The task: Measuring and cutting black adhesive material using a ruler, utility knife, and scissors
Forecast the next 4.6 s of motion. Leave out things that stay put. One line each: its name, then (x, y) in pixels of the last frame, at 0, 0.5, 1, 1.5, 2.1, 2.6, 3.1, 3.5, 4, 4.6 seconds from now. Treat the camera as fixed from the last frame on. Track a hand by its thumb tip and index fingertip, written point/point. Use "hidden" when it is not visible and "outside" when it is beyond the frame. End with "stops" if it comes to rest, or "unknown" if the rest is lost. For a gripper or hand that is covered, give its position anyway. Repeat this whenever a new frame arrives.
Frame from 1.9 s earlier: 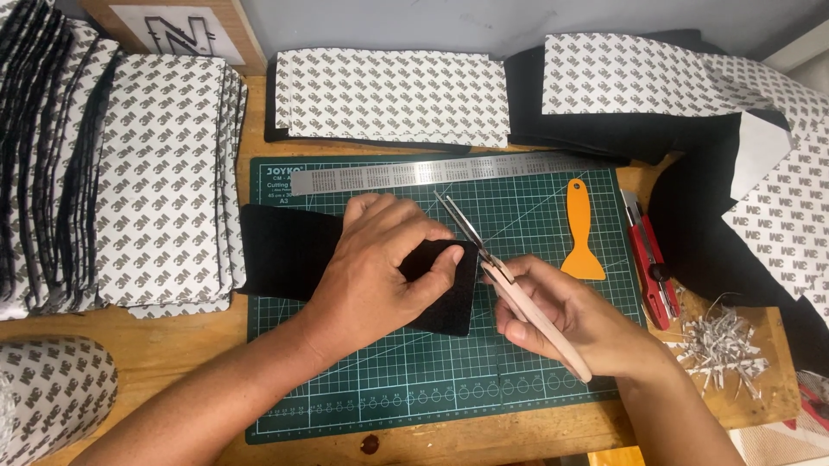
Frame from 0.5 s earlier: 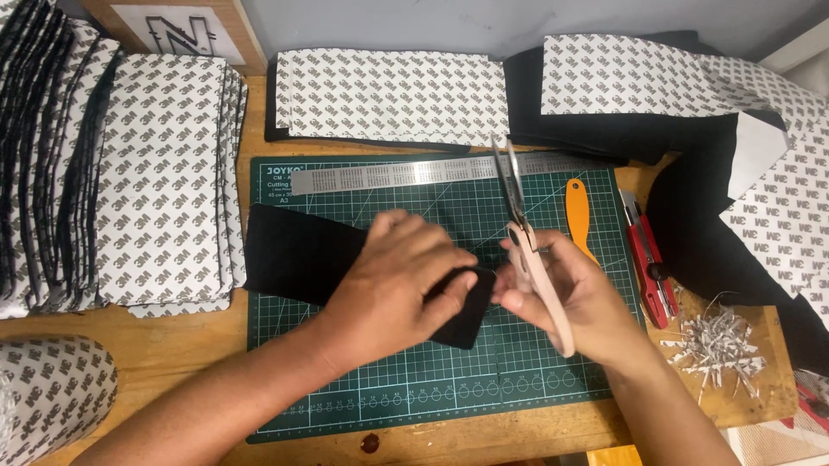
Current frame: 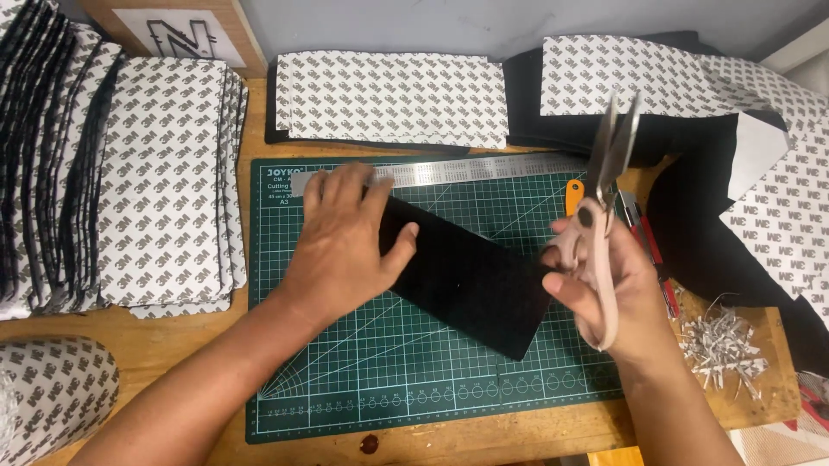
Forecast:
black rectangular adhesive sheet: (440, 269) (440, 298) (479, 329) (462, 294) (433, 331) (408, 333) (393, 336) stops
scissors with beige handles: (596, 223) (549, 254) (517, 255) (554, 227) (563, 227) (550, 227) (536, 233) (519, 237) (494, 259) (487, 267)
left hand: (415, 227)/(390, 181) (404, 247)/(406, 257) (464, 271)/(466, 235) (425, 212)/(424, 208) (445, 243)/(458, 235) (445, 239)/(463, 220) (446, 240)/(461, 219) (426, 247)/(429, 196) (447, 282)/(449, 248) (453, 265)/(459, 261)
right hand: (549, 284)/(571, 213) (528, 308)/(525, 263) (490, 300)/(499, 249) (513, 271)/(528, 224) (515, 264)/(537, 216) (509, 274)/(531, 224) (506, 283)/(519, 238) (505, 278)/(535, 215) (515, 281)/(512, 221) (503, 284)/(501, 230)

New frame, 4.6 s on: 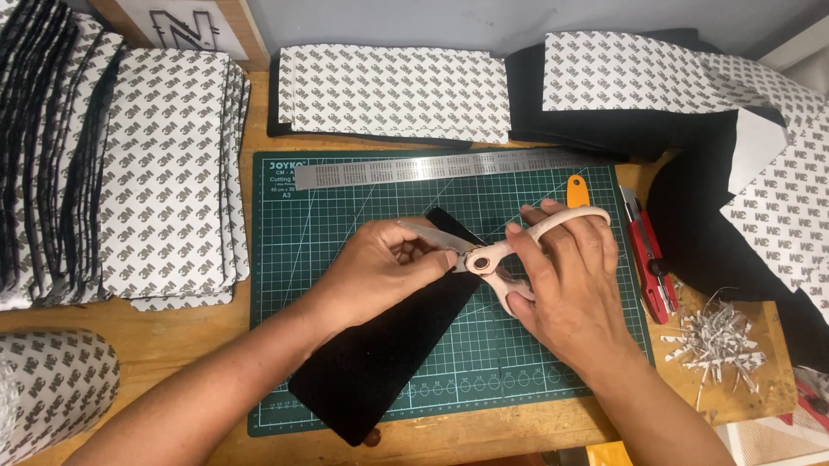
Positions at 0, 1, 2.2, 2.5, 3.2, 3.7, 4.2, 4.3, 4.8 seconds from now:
scissors with beige handles: (491, 260) (513, 238) (530, 219) stops
left hand: (458, 258)/(464, 253) (391, 214)/(398, 218) (487, 310)/(466, 265) (485, 326)/(466, 254) (486, 335)/(471, 256) (486, 335)/(470, 256) (490, 342)/(476, 255) (489, 341)/(475, 257) (490, 333)/(470, 252)
right hand: (506, 279)/(505, 223) (501, 271)/(534, 211) (500, 305)/(483, 279) (496, 332)/(490, 312) (496, 338)/(499, 328) (500, 335)/(503, 323) (495, 346)/(497, 336) (494, 346)/(496, 336) (506, 336)/(510, 329)

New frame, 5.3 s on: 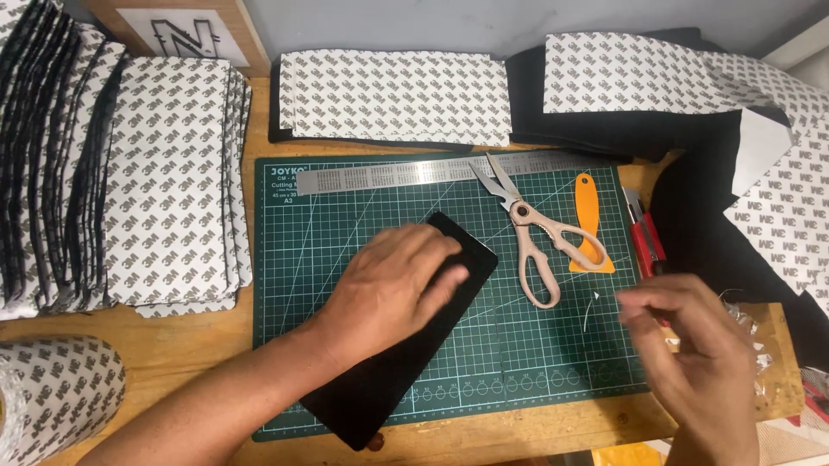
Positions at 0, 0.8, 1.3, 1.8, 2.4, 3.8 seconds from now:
black rectangular adhesive sheet: (395, 331) (395, 331) (395, 331) (395, 331) (393, 329) (436, 243)
left hand: (461, 280)/(458, 250) (443, 257)/(429, 234) (445, 263)/(430, 234) (442, 246)/(418, 264) (427, 228)/(413, 209) (416, 233)/(409, 230)
right hand: (627, 311)/(618, 301) (760, 345)/(752, 322) (754, 335)/(754, 331) (548, 301)/(556, 255) (469, 269)/(471, 236) (615, 189)/(616, 182)

